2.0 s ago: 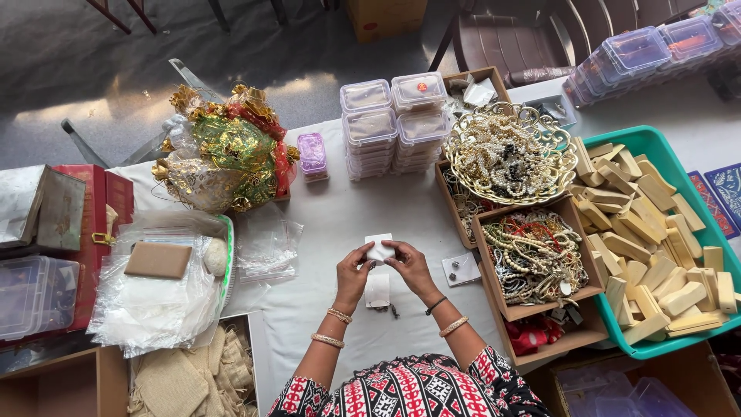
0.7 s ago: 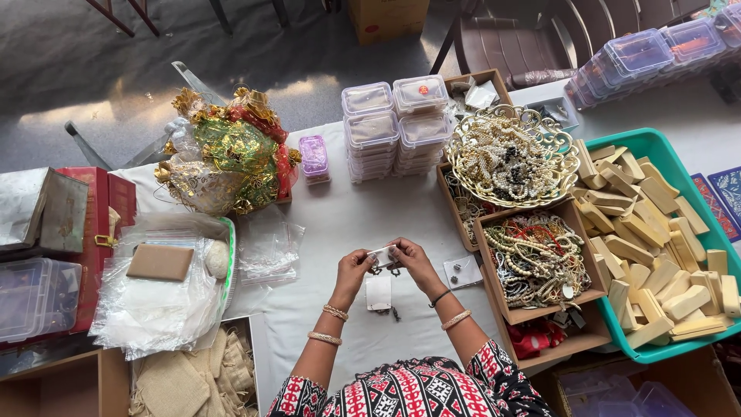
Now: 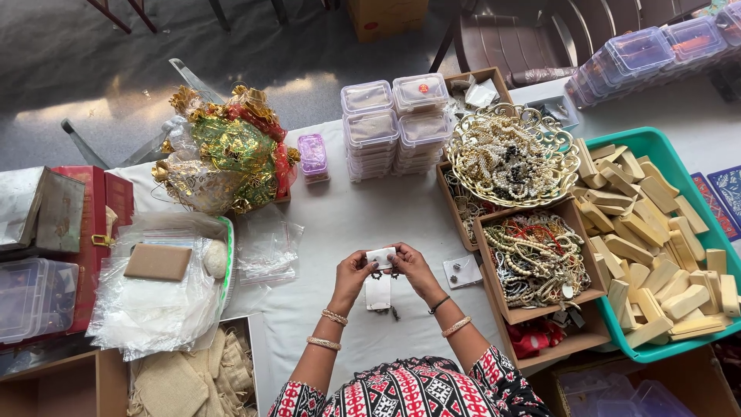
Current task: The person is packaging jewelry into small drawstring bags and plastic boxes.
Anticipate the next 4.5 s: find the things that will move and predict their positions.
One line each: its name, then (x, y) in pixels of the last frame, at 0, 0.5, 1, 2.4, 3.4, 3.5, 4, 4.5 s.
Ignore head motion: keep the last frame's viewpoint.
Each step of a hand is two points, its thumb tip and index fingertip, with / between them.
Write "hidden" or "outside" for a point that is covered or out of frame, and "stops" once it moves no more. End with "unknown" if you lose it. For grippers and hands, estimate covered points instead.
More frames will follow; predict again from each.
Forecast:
left hand: (377, 264)/(377, 255) (377, 265)/(377, 259) (377, 264)/(376, 257) (385, 266)/(385, 258) (381, 271)/(371, 272) (380, 270)/(370, 271) (381, 269)/(375, 266) (381, 271)/(385, 256)
right hand: (388, 254)/(383, 250) (388, 256)/(383, 255) (389, 255)/(386, 254) (389, 265)/(389, 261) (387, 274)/(391, 266) (386, 275)/(391, 266) (386, 271)/(391, 260) (386, 269)/(390, 258)

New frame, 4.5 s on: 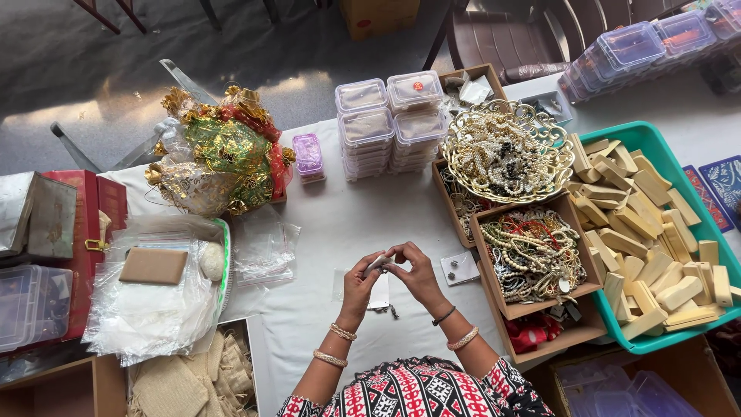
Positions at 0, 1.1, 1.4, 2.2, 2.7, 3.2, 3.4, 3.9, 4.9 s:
white card with dark dangling earrings: (377, 264) (377, 272) (373, 277) (372, 281) (368, 278) (369, 273) (369, 273) (371, 269) (376, 260)
left hand: (380, 269)/(383, 254) (369, 266)/(381, 253) (361, 265)/(368, 262) (390, 279)/(384, 274) (383, 270)/(382, 275) (376, 273)/(380, 275) (378, 276)/(380, 278) (375, 268)/(380, 270) (375, 265)/(371, 262)
right hand: (385, 267)/(389, 256) (383, 269)/(386, 263) (386, 271)/(387, 265) (386, 277)/(384, 271) (386, 278)/(383, 267) (386, 274)/(385, 263) stops

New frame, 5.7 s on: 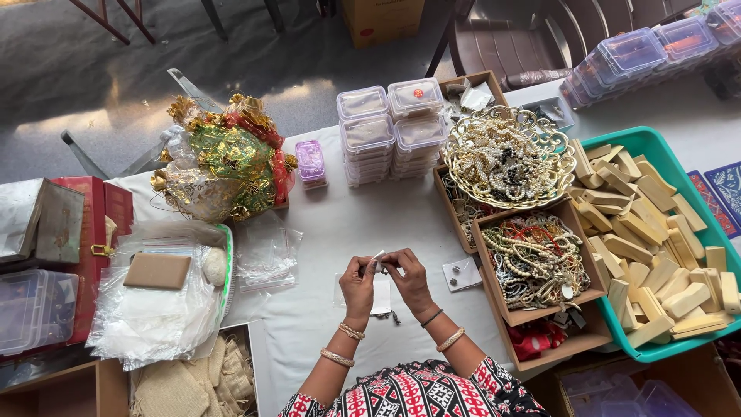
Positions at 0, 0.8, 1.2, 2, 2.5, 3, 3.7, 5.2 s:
left hand: (374, 260)/(374, 264) (380, 263)/(379, 266) (383, 265)/(381, 268) (386, 267)/(382, 267) (385, 270)/(384, 268) (387, 270)/(386, 268) (382, 270)/(379, 270) (373, 261)/(373, 262)

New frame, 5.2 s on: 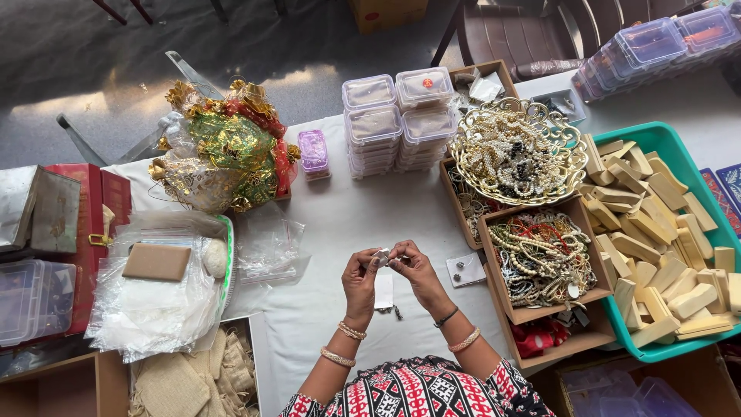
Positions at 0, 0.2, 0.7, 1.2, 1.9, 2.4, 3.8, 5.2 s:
white card with dark dangling earrings: (382, 257) (382, 258) (387, 260) (388, 261) (385, 264) (382, 260) (386, 257) (368, 250)
left hand: (377, 260)/(377, 260) (378, 260)/(379, 260) (388, 265)/(386, 268) (389, 269)/(387, 269) (387, 268)/(385, 270) (374, 257)/(369, 264) (375, 254)/(372, 260) (368, 255)/(364, 262)
right hand: (389, 263)/(390, 261) (389, 264)/(390, 261) (394, 262)/(392, 247) (392, 262)/(388, 253) (389, 262)/(388, 257) (383, 256)/(381, 252) (401, 245)/(394, 248) (397, 254)/(388, 247)

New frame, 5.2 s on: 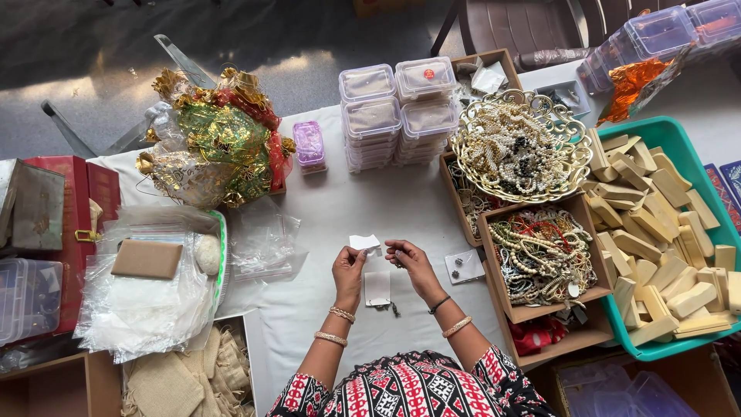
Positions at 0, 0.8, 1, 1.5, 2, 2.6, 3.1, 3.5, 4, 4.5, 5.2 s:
white card with dark dangling earrings: (366, 246) (367, 250) (368, 249) (368, 249) (369, 250) (370, 248) (373, 246) (366, 256) stops
left hand: (365, 250)/(361, 258) (363, 250)/(360, 257) (365, 251)/(362, 257) (363, 250)/(360, 258) (365, 251)/(360, 259) (366, 252)/(362, 259) (370, 253)/(368, 258) (357, 257)/(356, 255) (371, 264)/(370, 256) stops
right hand: (395, 250)/(386, 243) (382, 260)/(390, 246) (381, 258)/(391, 246) (383, 257)/(384, 248) (381, 257)/(388, 246) (384, 257)/(392, 242) (382, 257)/(387, 239) (381, 262)/(384, 246) stops

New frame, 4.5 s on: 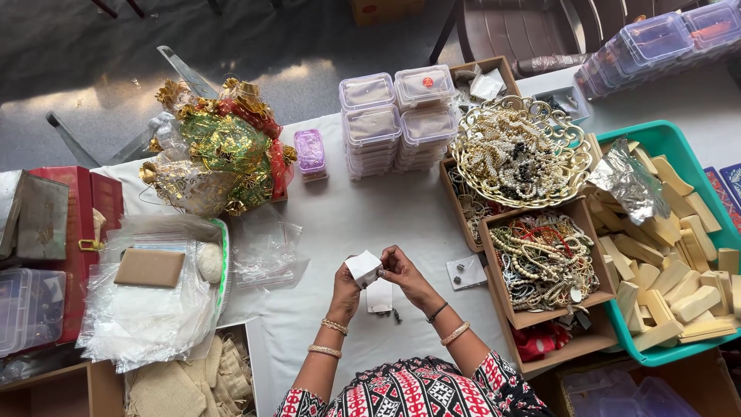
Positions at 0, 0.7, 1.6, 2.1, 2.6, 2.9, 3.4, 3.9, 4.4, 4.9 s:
white card with dark dangling earrings: (365, 269) (367, 265) (368, 265) (367, 268) (368, 265) (369, 257) (368, 274) (370, 280) (371, 278) (381, 263)
left hand: (372, 271)/(367, 264) (373, 274)/(373, 265) (373, 279)/(375, 265) (375, 275)/(375, 266) (373, 270)/(377, 266) (356, 269)/(352, 255) (363, 278)/(363, 267) (367, 275)/(359, 266) (366, 277)/(354, 265) (259, 280)/(257, 271)

